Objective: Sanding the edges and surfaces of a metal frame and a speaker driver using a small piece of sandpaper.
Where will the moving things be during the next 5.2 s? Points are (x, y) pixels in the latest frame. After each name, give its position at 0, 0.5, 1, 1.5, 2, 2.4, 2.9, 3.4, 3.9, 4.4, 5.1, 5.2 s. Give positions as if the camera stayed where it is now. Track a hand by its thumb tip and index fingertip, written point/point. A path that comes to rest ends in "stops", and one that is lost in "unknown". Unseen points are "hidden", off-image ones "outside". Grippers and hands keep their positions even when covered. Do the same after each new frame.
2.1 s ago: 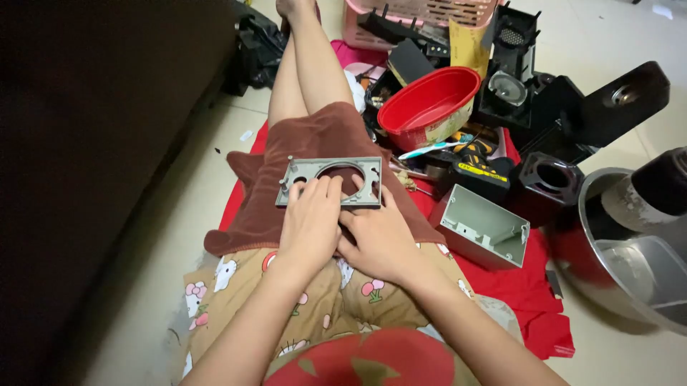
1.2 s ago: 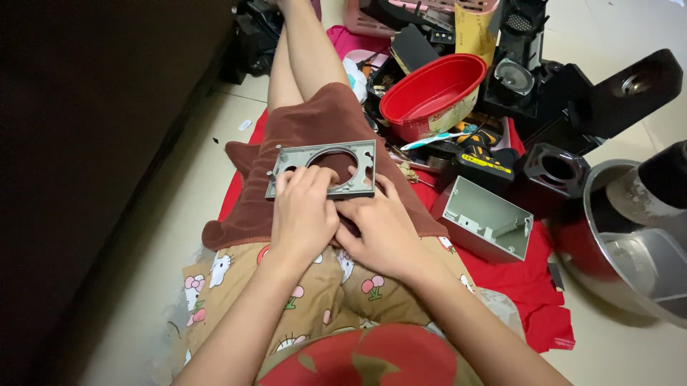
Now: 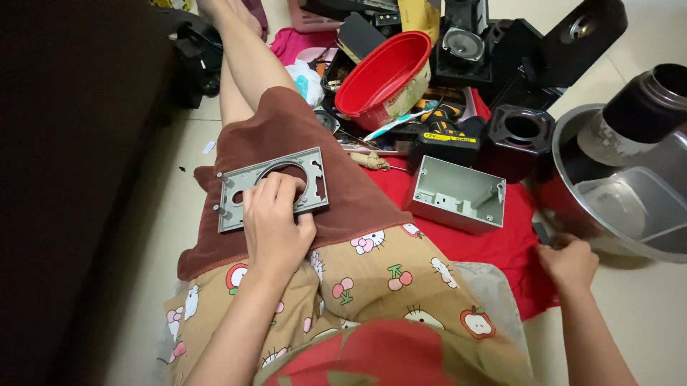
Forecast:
small piece of sandpaper: (542, 233) (559, 194) (244, 181) (247, 198) (249, 198) (245, 199) (247, 193) stops
left hand: (300, 211)/(303, 190) (336, 220)/(306, 181) (294, 210)/(205, 170) (287, 215)/(214, 176) (289, 216)/(223, 180) (287, 218)/(228, 181) stops
right hand: (542, 249)/(555, 245) (572, 207)/(576, 200) (255, 171)/(269, 170) (251, 203)/(260, 201) (249, 201)/(259, 201) (250, 205)/(257, 203) (249, 198)/(256, 192) (251, 199)/(254, 192) (253, 199)/(256, 191) (251, 199)/(256, 193) (253, 189)/(259, 186) (253, 189)/(260, 186)

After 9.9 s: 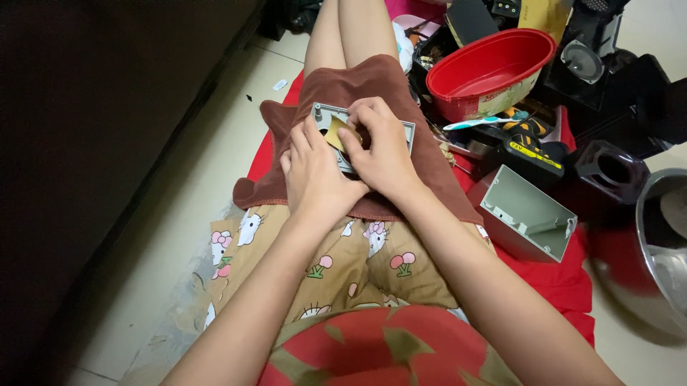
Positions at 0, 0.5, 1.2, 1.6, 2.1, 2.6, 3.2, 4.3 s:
small piece of sandpaper: (338, 132) (335, 136) (337, 136) (337, 135) (334, 135) (334, 134) (325, 123) (333, 122)
right hand: (343, 133)/(349, 134) (334, 141)/(341, 140) (339, 136)/(346, 137) (338, 137)/(347, 138) (335, 141)/(343, 140) (335, 139)/(342, 139) (325, 126)/(332, 121) (335, 123)/(342, 123)

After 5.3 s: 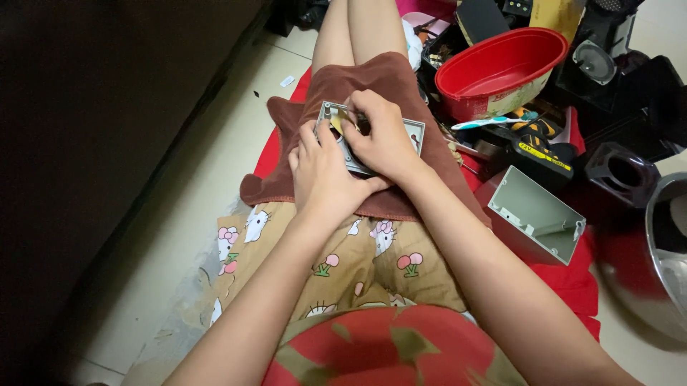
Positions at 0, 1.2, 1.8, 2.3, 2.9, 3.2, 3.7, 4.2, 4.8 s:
small piece of sandpaper: (342, 119) (345, 117) (353, 114) (353, 114) (356, 113) (356, 113) (353, 117) stops
right hand: (344, 123)/(356, 122) (345, 121)/(355, 120) (355, 118)/(362, 119) (348, 115)/(357, 114) (358, 123)/(361, 119) stops

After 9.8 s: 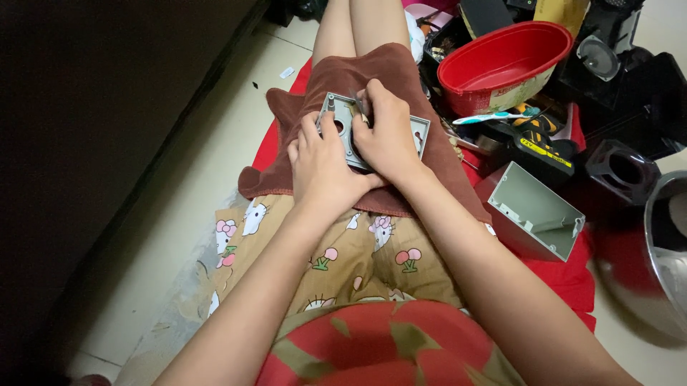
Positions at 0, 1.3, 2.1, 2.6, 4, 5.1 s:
left hand: (379, 184)/(333, 116) (379, 182)/(336, 112) (380, 182)/(326, 103) (377, 185)/(321, 105) (377, 183)/(325, 106) (378, 183)/(327, 110)
right hand: (362, 117)/(367, 117) (361, 116)/(368, 115) (353, 106)/(360, 110) (349, 111)/(359, 110) (354, 111)/(364, 112) (354, 115)/(364, 115)

